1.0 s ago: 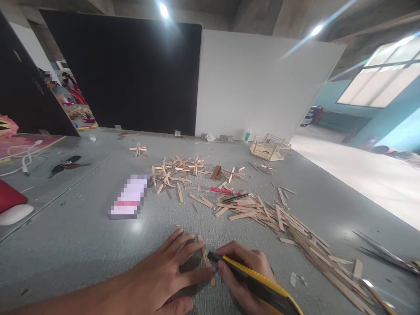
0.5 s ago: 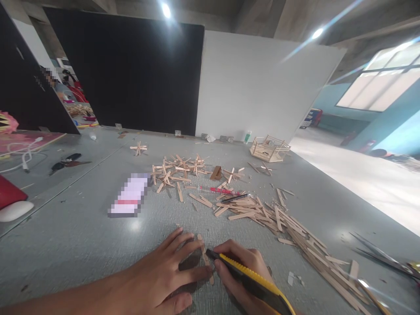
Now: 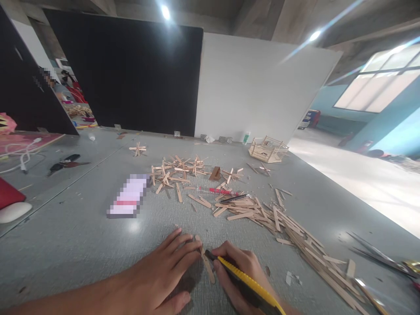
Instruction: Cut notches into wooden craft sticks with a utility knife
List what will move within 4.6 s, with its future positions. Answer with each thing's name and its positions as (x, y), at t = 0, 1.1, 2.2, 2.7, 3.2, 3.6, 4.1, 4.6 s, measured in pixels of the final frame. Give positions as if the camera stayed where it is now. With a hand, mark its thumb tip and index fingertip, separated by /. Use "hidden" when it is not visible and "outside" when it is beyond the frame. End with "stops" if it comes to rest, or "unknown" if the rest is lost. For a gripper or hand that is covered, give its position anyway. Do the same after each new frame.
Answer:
yellow and black utility knife: (248, 282) (242, 295) (244, 291) (250, 289) (254, 293) (251, 288) (250, 287) (247, 293)
left hand: (180, 293)/(209, 259) (179, 295)/(208, 250) (180, 293)/(209, 250) (182, 296)/(204, 250) stops
right hand: (215, 261)/(212, 265) (217, 272)/(214, 276) (211, 262)/(208, 267) (212, 258)/(215, 268) (214, 263)/(214, 271) (211, 260)/(209, 265) (210, 259)/(209, 265) (210, 263)/(210, 270)

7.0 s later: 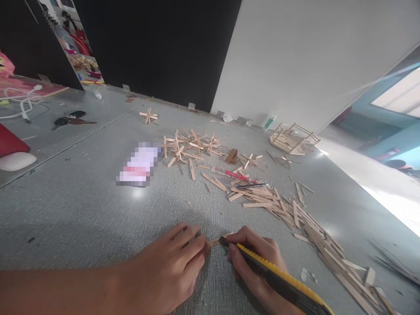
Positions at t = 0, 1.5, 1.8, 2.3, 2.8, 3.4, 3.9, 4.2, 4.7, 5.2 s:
yellow and black utility knife: (276, 275) (282, 282) (281, 283) (280, 281) (277, 284) (280, 280) (266, 283) (268, 287) (282, 281) (279, 281)
wooden craft stick: (214, 242) (220, 260) (221, 260) (221, 258) (221, 264) (224, 266) (223, 263) (222, 262) (223, 263) (221, 258)
left hand: (203, 271)/(208, 253) (210, 304)/(229, 272) (211, 305)/(230, 272) (210, 300)/(231, 273) (201, 295)/(224, 261) (193, 292)/(222, 243) (212, 297)/(219, 240) (212, 298)/(219, 240) (213, 300)/(221, 241) (211, 302)/(218, 242)
right hand: (229, 245)/(226, 251) (230, 249)/(231, 264) (230, 248)/(231, 262) (231, 247)/(232, 263) (222, 252)/(227, 265) (228, 243)/(233, 265) (225, 248)/(236, 271) (227, 253)/(236, 278) (228, 242)/(236, 267) (226, 240)/(231, 263)

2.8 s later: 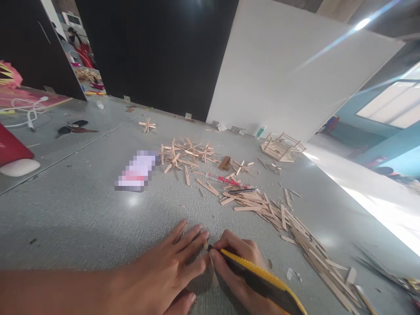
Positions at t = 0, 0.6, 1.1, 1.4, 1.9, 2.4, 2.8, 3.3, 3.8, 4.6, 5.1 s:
yellow and black utility knife: (260, 277) (262, 274) (251, 278) (252, 281) (263, 274) (261, 275) (258, 274) (256, 274) (257, 274) (249, 283) (256, 284)
wooden craft stick: (211, 263) (214, 266) (213, 262) (212, 261) (213, 262) (211, 258) (211, 257) stops
left hand: (192, 293)/(214, 260) (185, 291)/(213, 244) (202, 294)/(210, 241) (202, 295)/(210, 241) (203, 296)/(212, 242) (201, 298)/(210, 243) (201, 295)/(208, 243) (201, 294)/(204, 244) stops
right hand: (212, 251)/(217, 263) (217, 242)/(223, 263) (215, 247)/(225, 269) (216, 252)/(225, 275) (217, 241)/(225, 265) (215, 239)/(220, 262) (215, 241)/(221, 265) (213, 245)/(216, 262) (214, 244)/(217, 264) (213, 251)/(217, 266) (215, 252)/(225, 269)

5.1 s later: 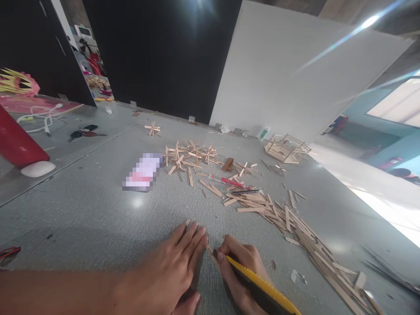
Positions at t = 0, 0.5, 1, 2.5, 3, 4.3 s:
right hand: (218, 252)/(228, 269) (216, 248)/(219, 261) (217, 251)/(222, 267) (216, 244)/(220, 264) (214, 252)/(218, 265) (214, 247)/(217, 261)

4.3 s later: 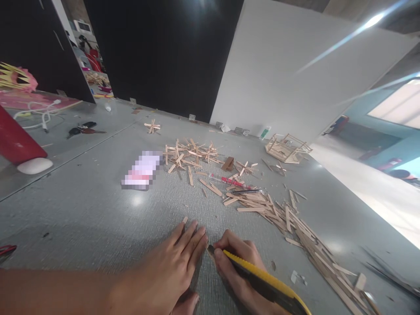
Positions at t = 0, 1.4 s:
yellow and black utility knife: (260, 277) (268, 283)
left hand: (203, 295)/(206, 243) (200, 281)/(206, 241)
right hand: (214, 247)/(217, 260) (218, 246)/(230, 269)

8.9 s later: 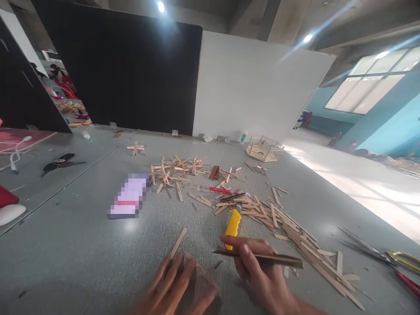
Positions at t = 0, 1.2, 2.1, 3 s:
slim metal craft knife: (261, 258) (248, 276) (247, 278) (245, 281)
wooden craft stick: (206, 276) (205, 268) (209, 271) (207, 267)
left hand: (193, 314)/(210, 289) (188, 289)/(206, 255) (188, 292)/(205, 257) (187, 292)/(203, 257)
right hand: (237, 244)/(222, 240) (210, 264)/(215, 274) (210, 262)/(218, 277) (213, 264)/(220, 279)

